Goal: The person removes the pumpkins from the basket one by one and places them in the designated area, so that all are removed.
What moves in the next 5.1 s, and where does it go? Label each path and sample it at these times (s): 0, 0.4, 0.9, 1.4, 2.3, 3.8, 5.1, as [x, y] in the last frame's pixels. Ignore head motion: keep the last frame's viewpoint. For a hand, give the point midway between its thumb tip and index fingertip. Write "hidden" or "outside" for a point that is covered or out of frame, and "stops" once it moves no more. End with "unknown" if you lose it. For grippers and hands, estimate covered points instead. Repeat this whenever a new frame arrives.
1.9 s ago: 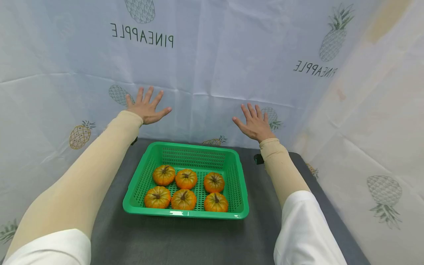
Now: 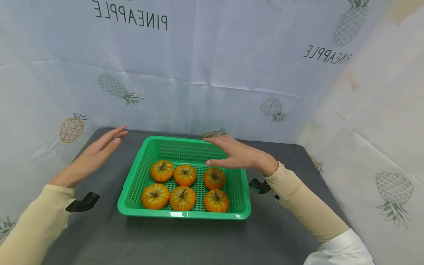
left hand: [119, 134] [125, 155] [142, 168] [139, 164] [132, 162] [130, 165] [129, 165]
right hand: [204, 152] [202, 163] [195, 166] unknown

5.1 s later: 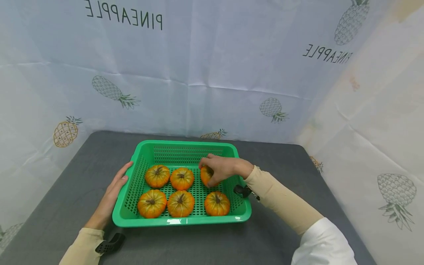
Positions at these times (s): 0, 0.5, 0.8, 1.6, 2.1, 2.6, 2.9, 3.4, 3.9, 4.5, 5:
small orange pumpkin: [211, 176] [210, 173] [211, 172] [211, 171] [214, 169] [217, 166] [218, 164] [221, 160] [227, 157] [236, 153] [244, 152]
right hand: [202, 178] [202, 176] [202, 175] [203, 173] [205, 171] [209, 167] [210, 165] [212, 160] [218, 156] [227, 153] [236, 151]

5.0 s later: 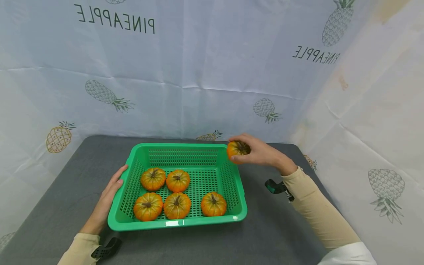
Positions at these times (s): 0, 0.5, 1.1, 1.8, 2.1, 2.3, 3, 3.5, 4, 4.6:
small orange pumpkin: [238, 152] [243, 151] [251, 154] [251, 158] [250, 160] [249, 161] [246, 165] [245, 167] [244, 168] [243, 171]
right hand: [230, 151] [236, 149] [245, 151] [245, 156] [244, 158] [243, 159] [240, 163] [240, 165] [239, 167] [238, 169]

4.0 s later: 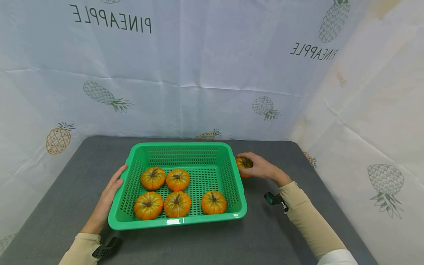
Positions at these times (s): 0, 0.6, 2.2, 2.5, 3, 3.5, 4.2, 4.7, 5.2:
small orange pumpkin: [243, 166] [243, 169] [242, 172] stops
right hand: [239, 165] [238, 167] [237, 170] [237, 170] [237, 171] [243, 169] [259, 146] [251, 140] [223, 134]

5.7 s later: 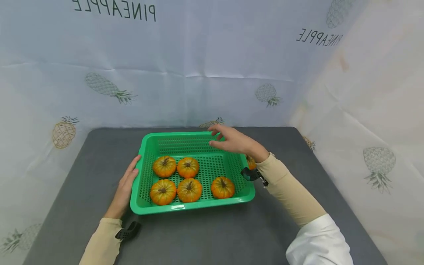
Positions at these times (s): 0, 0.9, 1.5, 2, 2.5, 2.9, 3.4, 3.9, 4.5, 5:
right hand: [208, 138] [179, 164] [179, 169] stops

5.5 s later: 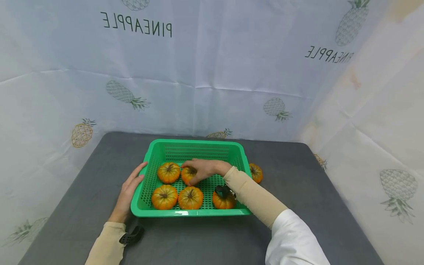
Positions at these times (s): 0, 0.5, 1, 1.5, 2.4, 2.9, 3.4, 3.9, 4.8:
small orange pumpkin: [191, 175] [195, 174] [201, 167] [209, 163] [224, 155] [233, 155] [240, 153] [246, 152] [255, 155]
right hand: [182, 178] [186, 175] [194, 169] [202, 163] [216, 155] [226, 155] [232, 152] [239, 151] [249, 154]

